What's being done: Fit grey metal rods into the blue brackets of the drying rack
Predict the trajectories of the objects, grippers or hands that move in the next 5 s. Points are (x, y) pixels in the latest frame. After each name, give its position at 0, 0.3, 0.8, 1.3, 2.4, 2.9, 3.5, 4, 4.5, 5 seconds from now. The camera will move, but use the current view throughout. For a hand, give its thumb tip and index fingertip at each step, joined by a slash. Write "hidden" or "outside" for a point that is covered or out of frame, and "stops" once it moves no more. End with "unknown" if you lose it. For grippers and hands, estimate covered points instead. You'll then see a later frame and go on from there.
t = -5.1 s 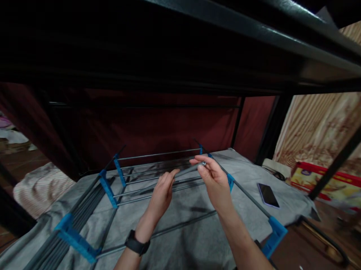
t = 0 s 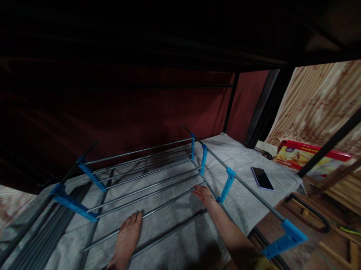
grey metal rod: (160, 208) (159, 208) (158, 207) (157, 202) (157, 194) (154, 192) (154, 185) (155, 180) (155, 178) (156, 184)
left hand: (135, 224)/(142, 215) (137, 221)/(141, 215) (139, 222)/(141, 219) (137, 220)/(137, 222) (140, 209)/(139, 208) (139, 204)/(137, 203) (137, 196)/(137, 196) (133, 191)/(137, 190) (135, 188)/(139, 185) (133, 199)/(139, 196)
right hand: (195, 186)/(199, 187) (196, 184)/(198, 187) (199, 181)/(200, 184) (203, 165)/(201, 166) (197, 161)/(198, 162) (198, 162)/(198, 161) (199, 163)/(198, 163) (200, 163)/(199, 163) (200, 163)/(199, 162) (197, 164)/(197, 164)

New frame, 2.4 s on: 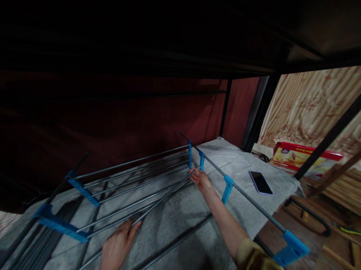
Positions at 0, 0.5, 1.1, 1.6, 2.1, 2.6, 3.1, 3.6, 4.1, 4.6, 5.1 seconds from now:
grey metal rod: (153, 207) (150, 205) (150, 197) (152, 191) (151, 188) (152, 195) (153, 207) (150, 212) (159, 218) (147, 216) (132, 214)
left hand: (136, 225)/(135, 223) (134, 219)/(133, 218) (132, 211)/(132, 210) (128, 205)/(132, 203) (130, 202)/(134, 198) (128, 214)/(135, 210) (129, 227)/(129, 226) (101, 248)/(102, 246) (84, 259)/(74, 261) (74, 251)/(75, 244) (78, 246)/(90, 225)
right hand: (195, 169)/(195, 169) (195, 169)/(195, 169) (197, 170)/(196, 170) (198, 170)/(197, 170) (197, 170)/(197, 169) (194, 171)/(194, 171) (196, 175)/(198, 175) (201, 175)/(203, 175) (207, 190)/(208, 188) (203, 194)/(203, 190) (181, 209)/(179, 206)

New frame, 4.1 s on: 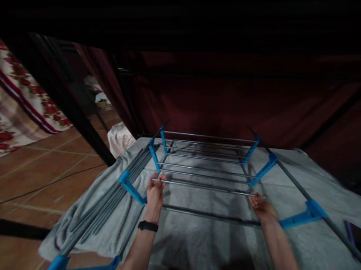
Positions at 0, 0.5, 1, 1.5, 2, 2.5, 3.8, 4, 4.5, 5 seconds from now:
grey metal rod: (204, 187) (199, 180) (195, 171) (223, 177) (201, 179) stops
left hand: (161, 178)/(157, 176) (168, 170)/(166, 167) (183, 169)/(186, 161) (225, 187)/(243, 177) (225, 191)/(237, 185) (215, 189)/(228, 184) (184, 184)/(183, 182) (184, 183)/(183, 182) (187, 183)/(184, 183) (187, 181)/(183, 182)
right hand: (257, 196)/(259, 195) (249, 196)/(251, 192) (225, 193)/(224, 190) (249, 188)/(248, 183) (256, 191)/(258, 188) (252, 190)/(257, 192) (260, 171)/(257, 172) (259, 169)/(257, 171) (266, 176)/(261, 179) (261, 178)/(258, 179)

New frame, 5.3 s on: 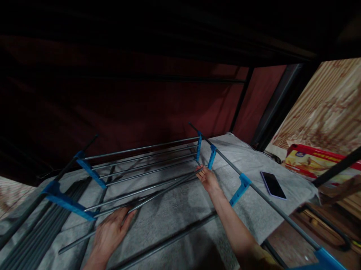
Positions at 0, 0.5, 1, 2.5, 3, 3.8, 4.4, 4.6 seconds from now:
grey metal rod: (149, 200) (153, 192) (152, 190) (152, 183) (148, 180) stops
left hand: (134, 212)/(131, 213) (137, 205)/(134, 204) (137, 202)/(134, 201) (135, 194)/(134, 195) (73, 216)/(72, 210) (57, 201)/(66, 197) (56, 203)/(60, 200) (61, 204)/(64, 201)
right hand: (203, 166)/(203, 166) (205, 161)/(205, 161) (206, 161)/(205, 161) (161, 189)/(155, 181) (168, 181)/(154, 178) (144, 188)/(135, 183) (80, 201)/(69, 201) (82, 201)/(69, 200)

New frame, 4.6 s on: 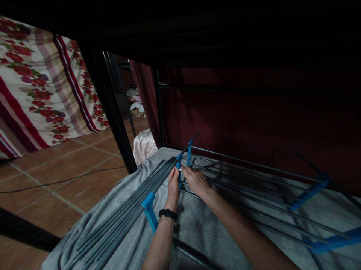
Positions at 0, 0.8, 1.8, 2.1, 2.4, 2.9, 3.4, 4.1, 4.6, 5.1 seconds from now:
grey metal rod: (234, 192) (234, 194) (235, 195) (235, 195) (236, 195) (241, 196) (244, 194) (247, 193) (248, 204) (248, 204)
left hand: (178, 168)/(177, 167) (178, 171)/(179, 169) (183, 176)/(181, 171) (183, 176)/(181, 172) (183, 176)/(182, 174) (180, 179)/(178, 171) (229, 197)/(231, 190) (228, 191)/(226, 192) outside unknown
right hand: (188, 175)/(181, 168) (189, 178)/(180, 171) (184, 177)/(185, 177) (182, 177)/(184, 177) (183, 177)/(184, 176) (198, 186)/(197, 178) (292, 215)/(290, 212) (288, 211)/(286, 212) (266, 252)/(258, 237) outside

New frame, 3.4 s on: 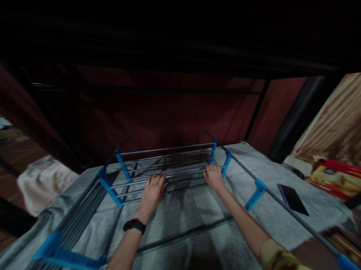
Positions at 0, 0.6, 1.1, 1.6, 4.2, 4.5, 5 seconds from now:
grey metal rod: hidden hidden hidden hidden (183, 264) (177, 258) (185, 231)
left hand: (166, 184)/(168, 177) (166, 179)/(166, 181) (169, 246)/(175, 234) unknown
right hand: (206, 172)/(206, 171) (206, 171)/(206, 172) (199, 205)/(194, 199) (189, 242)/(182, 237) (220, 197)/(224, 198) unknown

